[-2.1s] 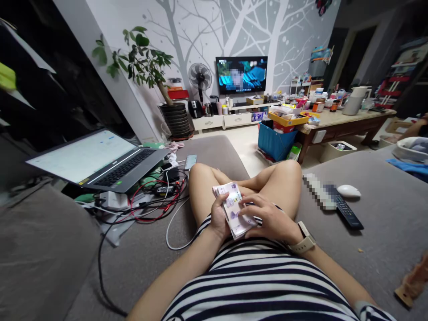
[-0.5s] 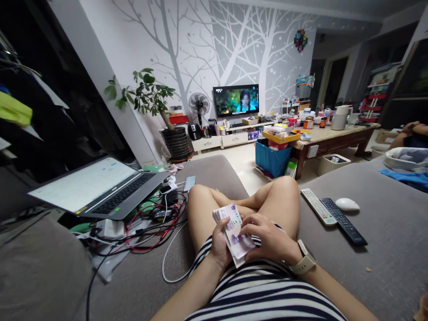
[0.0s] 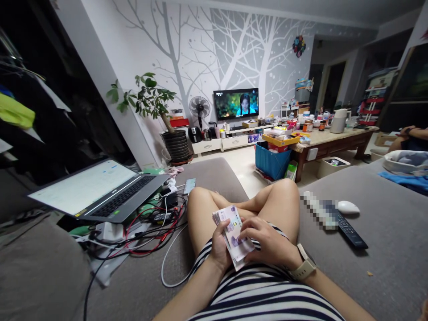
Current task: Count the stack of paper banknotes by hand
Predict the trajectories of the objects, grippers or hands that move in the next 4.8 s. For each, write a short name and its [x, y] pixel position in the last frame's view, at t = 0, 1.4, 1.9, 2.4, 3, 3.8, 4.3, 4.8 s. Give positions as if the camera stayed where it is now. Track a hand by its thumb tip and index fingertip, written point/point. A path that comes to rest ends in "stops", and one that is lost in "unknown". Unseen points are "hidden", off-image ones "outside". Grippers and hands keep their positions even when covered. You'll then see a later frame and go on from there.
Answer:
stack of purple banknotes: [234, 236] [232, 234] [236, 234] [251, 215] [249, 216] [257, 225] [260, 227] [249, 219]
left hand: [232, 219]/[241, 217] [230, 221]/[233, 210] [234, 222]/[240, 210] [239, 212]/[238, 205] [246, 216]/[250, 214] [249, 224]/[252, 224] [256, 229]/[258, 226] [250, 225]/[254, 223]
right hand: [244, 262]/[238, 241] [244, 218]/[251, 227] [238, 226]/[239, 229] [256, 213]/[253, 216] [255, 216]/[251, 215] [258, 221]/[247, 215] [262, 214]/[250, 211] [258, 210]/[253, 214]

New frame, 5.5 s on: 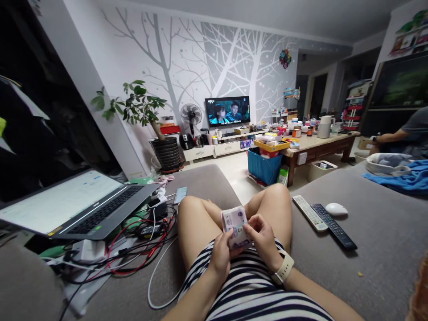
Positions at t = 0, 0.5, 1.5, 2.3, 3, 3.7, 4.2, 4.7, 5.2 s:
stack of purple banknotes: [236, 227] [237, 226] [236, 227] [236, 227] [234, 228] [238, 239] [237, 239] [238, 236] [235, 240]
right hand: [244, 225]/[249, 227] [245, 222]/[249, 227] [246, 223]/[247, 230] [247, 225]/[245, 232] [247, 229]/[244, 239] [245, 223]/[249, 232] [245, 225]/[247, 233] [245, 223]/[246, 231] [243, 228]/[242, 235]

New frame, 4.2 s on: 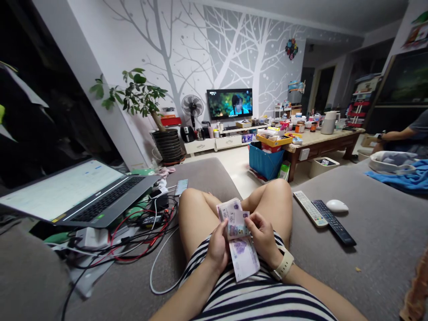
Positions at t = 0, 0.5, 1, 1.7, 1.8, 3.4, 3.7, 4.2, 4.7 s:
right hand: [246, 219]/[247, 227] [246, 217]/[246, 224] [244, 221]/[243, 229] [245, 223]/[244, 235] [245, 223]/[245, 236] [273, 222]/[270, 215] [241, 216]/[248, 223] [242, 219]/[249, 229] [248, 212]/[252, 220]

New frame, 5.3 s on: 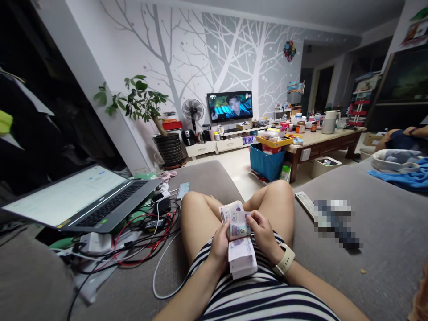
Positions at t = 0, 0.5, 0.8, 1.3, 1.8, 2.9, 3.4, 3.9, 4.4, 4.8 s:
right hand: [247, 216]/[249, 225] [245, 221]/[245, 228] [247, 220]/[246, 229] [246, 217]/[251, 225] [247, 219]/[251, 229] [247, 221]/[250, 231] [247, 222]/[248, 234] [248, 221]/[250, 235] [248, 218]/[251, 229] [249, 219]/[250, 231]

